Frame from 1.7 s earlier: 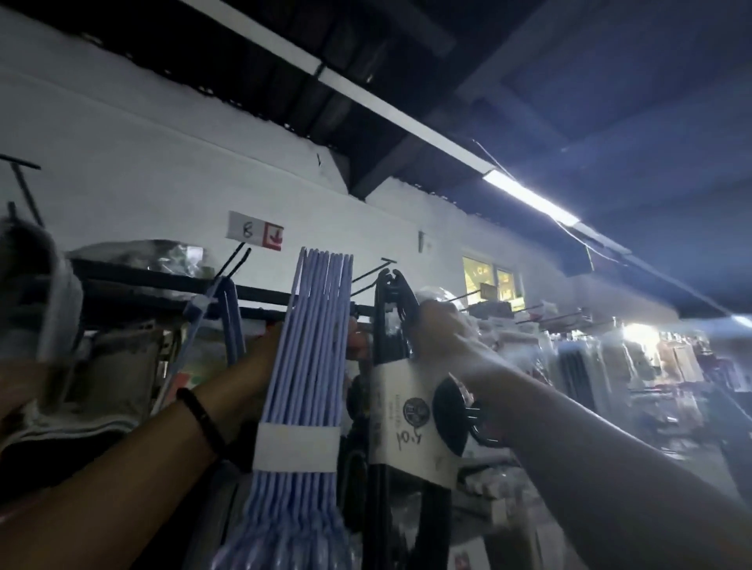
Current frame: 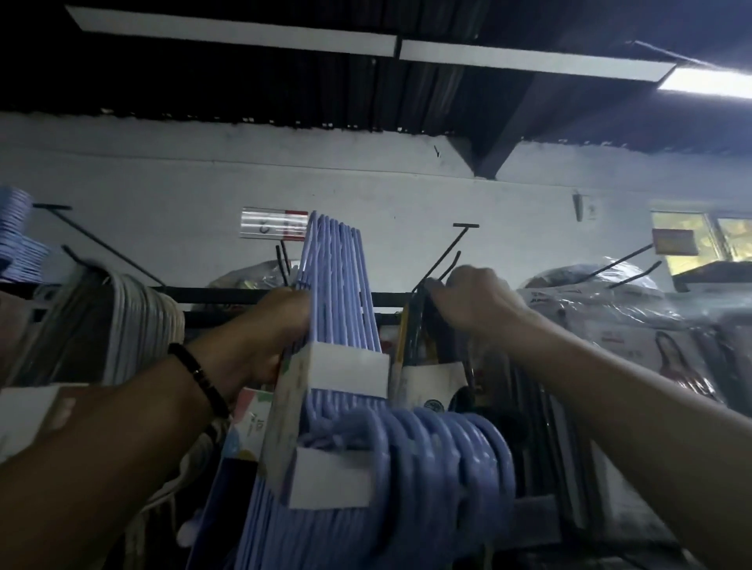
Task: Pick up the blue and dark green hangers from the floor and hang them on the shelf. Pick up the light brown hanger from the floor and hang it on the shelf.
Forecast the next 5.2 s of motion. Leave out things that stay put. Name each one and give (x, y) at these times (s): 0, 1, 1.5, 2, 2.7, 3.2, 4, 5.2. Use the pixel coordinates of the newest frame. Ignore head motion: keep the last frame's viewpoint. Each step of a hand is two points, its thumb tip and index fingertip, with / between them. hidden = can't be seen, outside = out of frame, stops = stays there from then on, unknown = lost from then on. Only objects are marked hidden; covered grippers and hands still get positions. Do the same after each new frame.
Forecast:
blue hanger bundle: (335, 405) (278, 405) (293, 397) (288, 423) (194, 419) stops
dark green hanger bundle: (435, 376) (428, 392) stops
left hand: (327, 302)/(337, 319) (223, 335)/(227, 294) (255, 342)/(225, 269) (248, 406)/(255, 326) (3, 526)/(21, 493) unknown
right hand: (435, 284)/(454, 300) (285, 307)/(289, 301) (297, 287)/(297, 290) (305, 357)/(314, 325) (60, 407)/(80, 415) unknown

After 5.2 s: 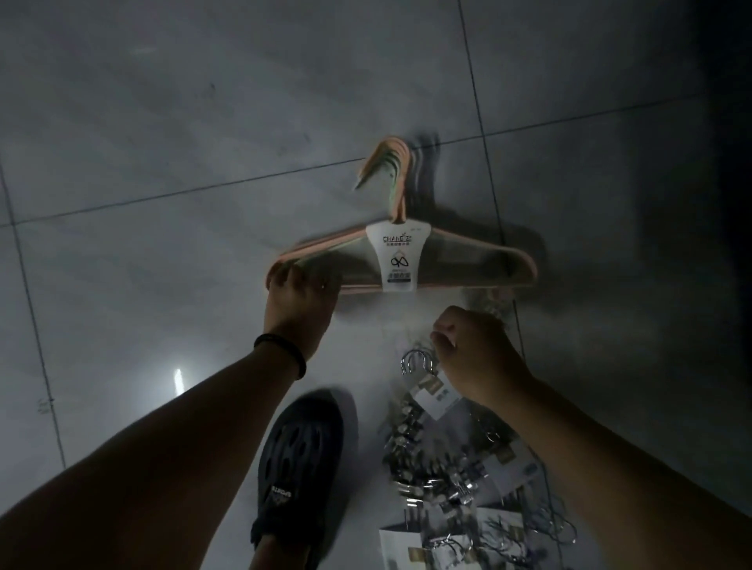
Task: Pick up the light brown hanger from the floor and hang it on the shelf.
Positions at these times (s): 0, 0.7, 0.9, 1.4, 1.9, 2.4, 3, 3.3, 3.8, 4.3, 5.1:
light brown hanger bundle: (398, 255) (480, 308) outside hidden hidden hidden hidden hidden hidden hidden hidden
left hand: (315, 283)/(322, 266) (323, 356)/(343, 341) outside unknown
right hand: (435, 331)/(439, 333) (674, 363)/(689, 316) unknown

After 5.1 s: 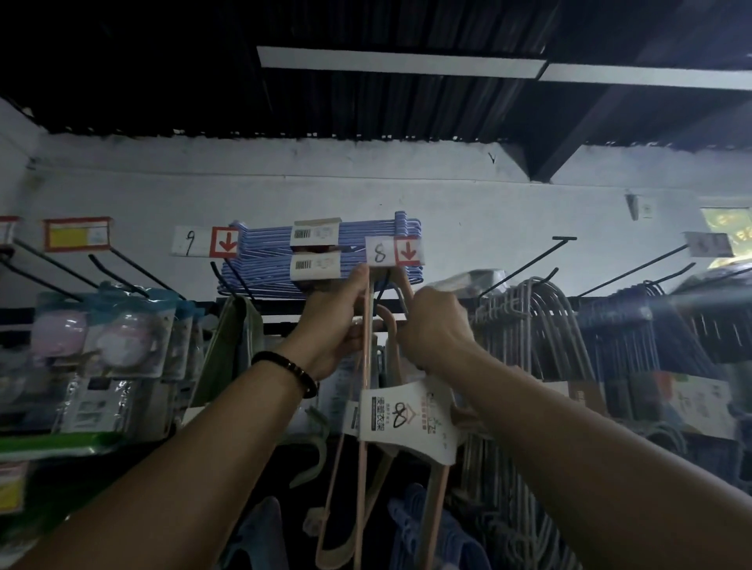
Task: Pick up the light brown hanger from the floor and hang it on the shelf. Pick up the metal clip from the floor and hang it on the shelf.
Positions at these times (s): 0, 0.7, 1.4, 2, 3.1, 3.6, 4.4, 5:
light brown hanger bundle: (408, 420) (385, 425) (390, 433) hidden hidden hidden hidden hidden
left hand: (371, 266)/(379, 294) (360, 409)/(371, 342) outside unknown
right hand: (406, 327)/(418, 321) (394, 352)/(400, 352) (286, 497)/(294, 465) unknown

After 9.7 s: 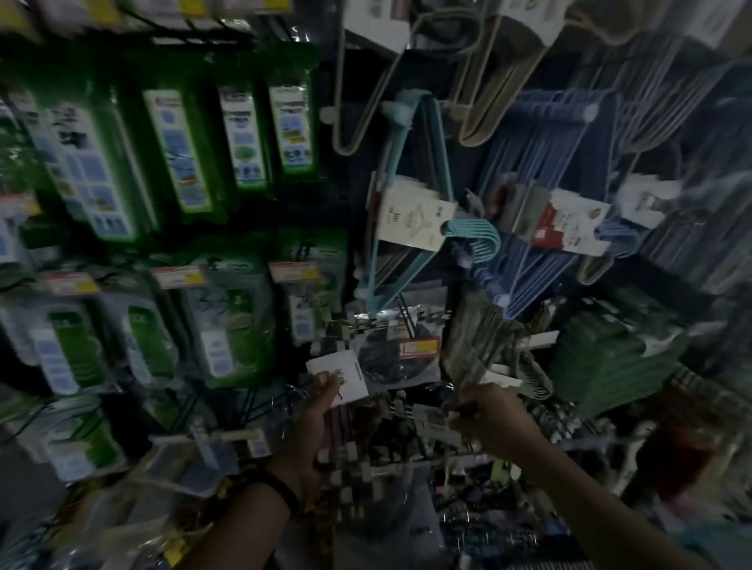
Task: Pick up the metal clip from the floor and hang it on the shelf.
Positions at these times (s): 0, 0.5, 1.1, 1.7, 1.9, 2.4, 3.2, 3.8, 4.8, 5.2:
metal clip hanger pack: (437, 423) (430, 390) (417, 356) (409, 325) stops
metal clip hanger pack: (337, 380) (378, 330) (365, 314) (365, 311) (365, 311) (373, 334) (413, 405) (447, 403) (419, 357) (420, 357)
left hand: (342, 379)/(360, 387) (368, 333)/(406, 336) (367, 310)/(409, 336) (364, 307)/(401, 327) (364, 307)/(397, 320) (380, 337)/(384, 345) (420, 352)/(416, 368) (411, 343)/(421, 350) (406, 330)/(414, 334) (409, 335)/(420, 332)
right hand: (453, 426)/(450, 412) (445, 384)/(440, 376) (428, 355)/(420, 348) (423, 327)/(417, 324) (416, 336)/(423, 329) (450, 298)/(450, 304) (417, 393)/(411, 385) (447, 395)/(444, 383) (421, 353)/(418, 346) (418, 355)/(417, 346)

